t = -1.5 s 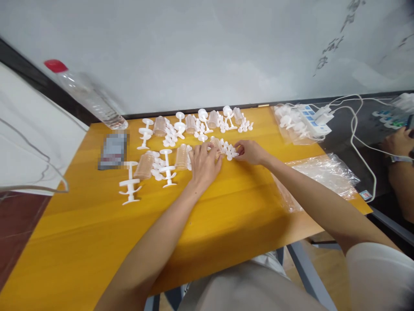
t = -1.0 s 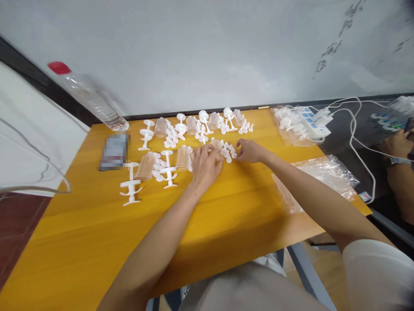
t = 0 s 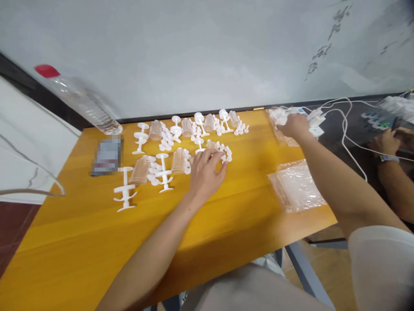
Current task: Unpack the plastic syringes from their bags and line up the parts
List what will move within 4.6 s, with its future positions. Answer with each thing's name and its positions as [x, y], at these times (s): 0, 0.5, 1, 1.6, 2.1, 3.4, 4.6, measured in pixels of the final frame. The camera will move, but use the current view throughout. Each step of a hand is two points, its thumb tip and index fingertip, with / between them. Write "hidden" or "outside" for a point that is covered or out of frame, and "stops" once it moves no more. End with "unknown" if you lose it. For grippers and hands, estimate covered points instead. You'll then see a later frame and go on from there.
clear plastic bag: [286, 126] [293, 126] [248, 178] [210, 206] [209, 205] [211, 224] [211, 225]
white syringe plunger: [279, 117] [284, 125] [240, 174] [219, 207] [208, 209] [133, 200] [188, 199]
clear syringe barrel: hidden [297, 129] [248, 184] [235, 201] [225, 205] [178, 189] [217, 197]
white syringe tip: hidden hidden hidden hidden hidden [209, 184] [242, 197]
bunch of white nozzles: hidden hidden [255, 184] hidden hidden [237, 201] [242, 204]
left hand: [224, 163]/[224, 156] [268, 172]/[261, 148] [243, 174]/[224, 160] [189, 217]/[188, 211] [202, 215]/[202, 207] [119, 190]/[105, 189] [204, 199]/[191, 187]
right hand: [277, 127]/[288, 121] [292, 118]/[291, 121] [239, 200]/[254, 152] [234, 205]/[219, 184] [220, 219]/[215, 178] [226, 209]/[221, 180] [245, 178]/[255, 195]

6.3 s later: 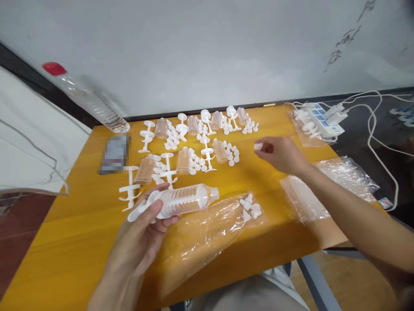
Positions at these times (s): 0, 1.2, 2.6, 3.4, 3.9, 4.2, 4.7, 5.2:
clear plastic bag: [213, 233] [213, 233] [213, 233] [213, 233] [213, 233] [213, 233] [213, 233] [225, 202]
white syringe plunger: [148, 206] [215, 144] [253, 166] [255, 153] [245, 150] stops
clear syringe barrel: [186, 200] [283, 121] [263, 148] [263, 148] [257, 143] [255, 144] stops
white syringe tip: [258, 147] [262, 140] hidden hidden hidden hidden hidden hidden
bunch of white nozzles: [250, 207] [250, 207] [250, 207] [250, 207] [250, 207] [250, 207] [250, 207] [249, 196]
left hand: [167, 197]/[165, 188] [217, 144]/[209, 135] [253, 160]/[250, 161] [254, 143]/[254, 147] [243, 131]/[243, 131] [227, 139]/[227, 139] [164, 256]/[169, 252] [196, 223]/[203, 212]
right hand: [257, 152]/[255, 150] [286, 106]/[286, 118] [259, 144]/[266, 154] [258, 143]/[265, 152] [255, 135]/[258, 139] [250, 136]/[255, 145] [263, 199]/[262, 195] [264, 192]/[265, 180]

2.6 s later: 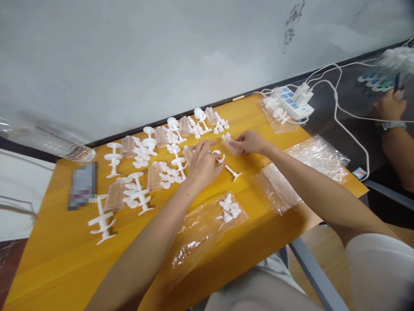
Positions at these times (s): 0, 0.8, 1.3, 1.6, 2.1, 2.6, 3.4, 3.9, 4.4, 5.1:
clear plastic bag: [204, 229] [204, 229] [204, 229] [204, 229] [204, 229] [206, 208] [224, 192] [276, 181] [299, 175] [299, 175]
white syringe plunger: [226, 166] [226, 152] [214, 151] stops
clear syringe barrel: [233, 145] [234, 145] [230, 141] [227, 142] [224, 145] stops
bunch of white nozzles: [230, 207] [230, 207] [230, 207] [230, 207] [230, 207] [224, 199] [178, 213] [191, 207] [191, 209] [186, 214]
left hand: [224, 160]/[222, 162] [223, 143]/[224, 146] [206, 133]/[208, 133] [183, 148]/[186, 147] [128, 289]/[140, 281] [167, 242]/[179, 226] [175, 219]/[176, 205] [192, 210]/[189, 199] [192, 211]/[187, 198] [181, 227]/[173, 210]
right hand: [228, 143]/[239, 151] [228, 142]/[237, 149] [225, 134]/[231, 136] [220, 136]/[227, 143] [230, 203]/[233, 196] [228, 196]/[233, 180] [231, 185]/[230, 166] [304, 157]/[313, 135] [349, 144]/[363, 133] [209, 212]/[201, 210]

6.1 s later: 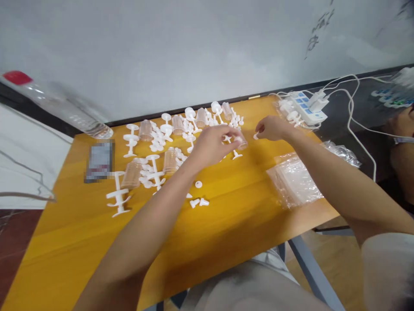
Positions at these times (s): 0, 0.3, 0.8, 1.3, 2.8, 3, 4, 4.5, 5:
clear plastic bag: [290, 112] [290, 112] [290, 112] [290, 112] [290, 112] [290, 112] [291, 115] [293, 119] [273, 138]
clear syringe with white plunger: [290, 111] [290, 111] [290, 111] [290, 111] [290, 111] [290, 111] [289, 112] [290, 118] [267, 140]
left hand: [240, 142]/[240, 140] [248, 134]/[247, 133] [209, 143]/[205, 146] [185, 203]/[190, 192] [193, 214]/[198, 212] [194, 207]/[198, 205] [253, 158]/[252, 156] [277, 147]/[286, 127] [261, 104]/[256, 110]
right hand: [258, 137]/[257, 133] [254, 140]/[251, 131] [249, 142]/[248, 133] [231, 165]/[230, 161] [201, 188]/[200, 193] [218, 175]/[217, 182] [293, 119]/[304, 121] [293, 114]/[301, 113] [287, 140]/[303, 95]

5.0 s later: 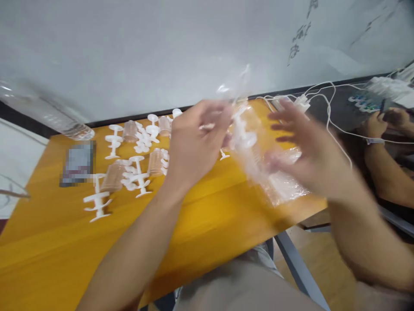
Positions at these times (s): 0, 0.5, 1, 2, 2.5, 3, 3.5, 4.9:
clear plastic bag: [246, 138] [178, 204] [188, 200] [177, 220] [176, 191] stops
clear syringe with white plunger: [245, 141] [186, 202] [190, 195] [177, 206] [168, 213] [138, 205] [120, 243] [152, 148]
white syringe tip: hidden hidden hidden hidden [209, 189] [200, 180] [198, 205] [245, 112]
left hand: [233, 106]/[231, 111] [150, 211]/[143, 213] [177, 209]/[179, 205] unknown
right hand: [259, 140]/[276, 99] [205, 197]/[182, 185] [198, 212]/[185, 175] [189, 235]/[185, 187] [204, 167]/[221, 195] [198, 169]/[217, 195] [194, 204]/[201, 215] [243, 111]/[249, 112]

